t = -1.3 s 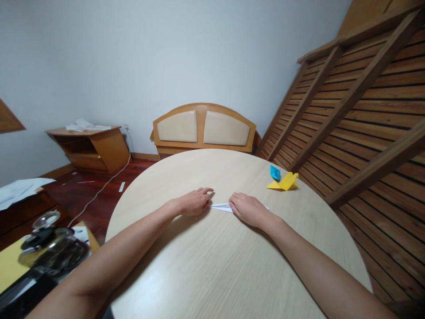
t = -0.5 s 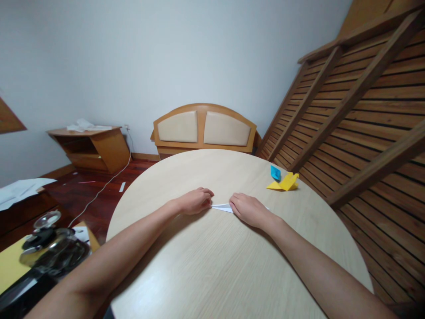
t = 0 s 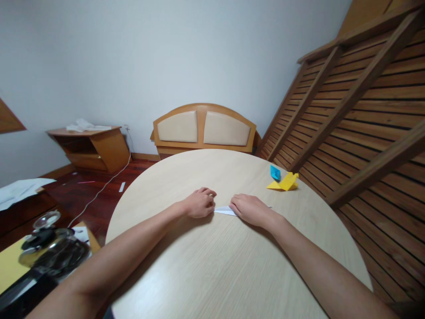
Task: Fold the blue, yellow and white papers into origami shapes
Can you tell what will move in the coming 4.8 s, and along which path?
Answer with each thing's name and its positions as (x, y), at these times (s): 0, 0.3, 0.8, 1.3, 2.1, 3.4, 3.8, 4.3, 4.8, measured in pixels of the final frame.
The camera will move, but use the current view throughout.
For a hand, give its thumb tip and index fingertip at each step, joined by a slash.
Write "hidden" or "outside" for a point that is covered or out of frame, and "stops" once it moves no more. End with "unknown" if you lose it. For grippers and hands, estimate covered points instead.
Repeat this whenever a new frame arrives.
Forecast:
white paper airplane: (229, 211) (229, 210) (236, 211) (243, 210) (225, 202) (217, 196) (207, 190) (211, 192) (211, 192)
left hand: (213, 208)/(211, 210) (216, 211)/(221, 206) (223, 214)/(223, 215) (227, 217)/(225, 218) (223, 220)/(229, 221) (219, 211)/(219, 197) (220, 207)/(224, 193) (227, 214)/(224, 198) (227, 214)/(227, 198)
right hand: (230, 204)/(234, 208) (231, 204)/(234, 208) (236, 204)/(237, 205) (249, 202)/(244, 203) (229, 212)/(223, 208) (218, 220)/(224, 198) (217, 221)/(220, 198) (240, 220)/(245, 201) (248, 199)/(247, 202)

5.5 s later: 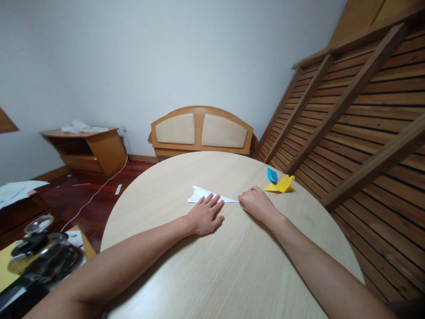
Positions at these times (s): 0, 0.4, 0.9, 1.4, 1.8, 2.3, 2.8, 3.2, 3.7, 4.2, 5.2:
white paper airplane: (209, 195) (208, 195) (207, 196) (207, 195) (207, 195) (207, 194) (219, 202) (219, 199) (224, 200) (225, 199) (236, 210)
right hand: (242, 199)/(242, 203) (249, 203)/(248, 208) (251, 209)/(239, 202) (240, 205)/(230, 197) (241, 208)/(236, 203) (236, 207)/(234, 207) (234, 204)/(234, 207) (228, 203)/(229, 201) (231, 203)/(227, 203) (236, 200)/(228, 199) (248, 206)/(239, 200)

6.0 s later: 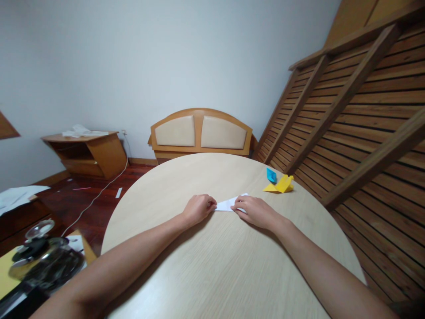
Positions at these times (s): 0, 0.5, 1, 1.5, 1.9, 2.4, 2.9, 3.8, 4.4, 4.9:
white paper airplane: (230, 205) (224, 206) (227, 208) (236, 206) (237, 210) (234, 211) (226, 210) (233, 204) stops
left hand: (215, 206)/(217, 207) (214, 206)/(217, 206) (215, 207)/(218, 209) (214, 206)/(219, 208) (214, 207)/(220, 206) (216, 210)/(220, 212) (218, 213)/(222, 215) (218, 211)/(220, 212) (205, 206)/(210, 208) (204, 207)/(205, 209)
right hand: (236, 210)/(232, 211) (228, 206)/(222, 201) (231, 205)/(228, 206) (242, 205)/(237, 199) (248, 208)/(243, 207) (242, 211)/(232, 212) (235, 216)/(222, 212) (232, 213)/(237, 197) (221, 219)/(219, 202) (215, 226)/(217, 203)

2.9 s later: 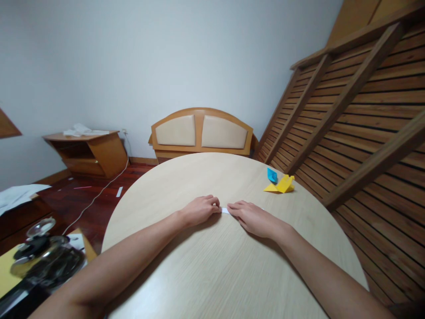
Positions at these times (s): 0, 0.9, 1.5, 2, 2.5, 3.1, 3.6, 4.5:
white paper airplane: (226, 210) (234, 204) (234, 203) (237, 204) (235, 204) (236, 204) (238, 204) (227, 207)
left hand: (218, 212)/(222, 214) (218, 210)/(220, 211) (205, 205)/(210, 208) (204, 206)/(205, 209) (198, 206)/(203, 210) (204, 204)/(207, 206) (212, 207)/(208, 209) (213, 206)/(213, 206)
right hand: (235, 215)/(222, 212) (232, 212)/(237, 196) (221, 219)/(219, 202) (215, 225)/(217, 203) (213, 230)/(214, 203) (210, 232)/(210, 203) (209, 233)/(212, 204) (227, 207)/(224, 205)

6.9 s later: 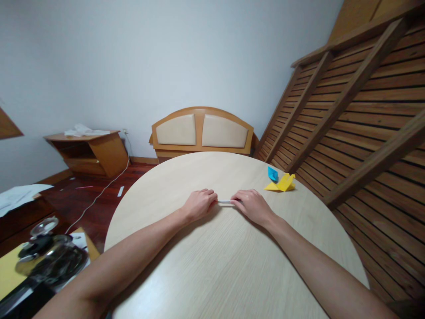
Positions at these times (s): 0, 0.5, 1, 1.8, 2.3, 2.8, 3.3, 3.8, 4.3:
white paper airplane: (229, 204) (233, 199) (227, 186) (225, 192) (239, 179) (256, 178) stops
left hand: (213, 203)/(215, 204) (209, 197)/(211, 200) (206, 194)/(205, 195) (220, 205)/(222, 206) (214, 202)/(217, 201) (214, 203)/(217, 202) (219, 207)/(219, 197) stops
right hand: (233, 200)/(231, 203) (244, 196)/(243, 199) (256, 187)/(255, 190) (227, 208)/(225, 198) (244, 196)/(244, 192) (250, 192)/(255, 188) (235, 201)/(237, 190) unknown

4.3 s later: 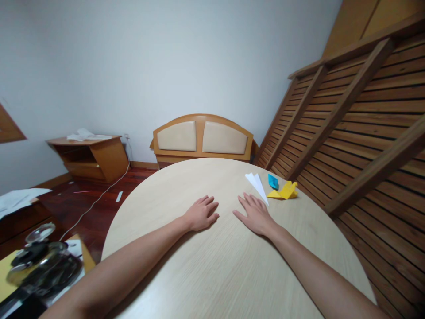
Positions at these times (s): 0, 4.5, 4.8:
white paper airplane: (257, 186) (211, 213) (212, 213)
left hand: (218, 216)/(218, 206) (216, 177)/(217, 167) (210, 205)/(214, 193)
right hand: (235, 211)/(239, 197) (219, 198)/(214, 191) (214, 218)/(208, 206)

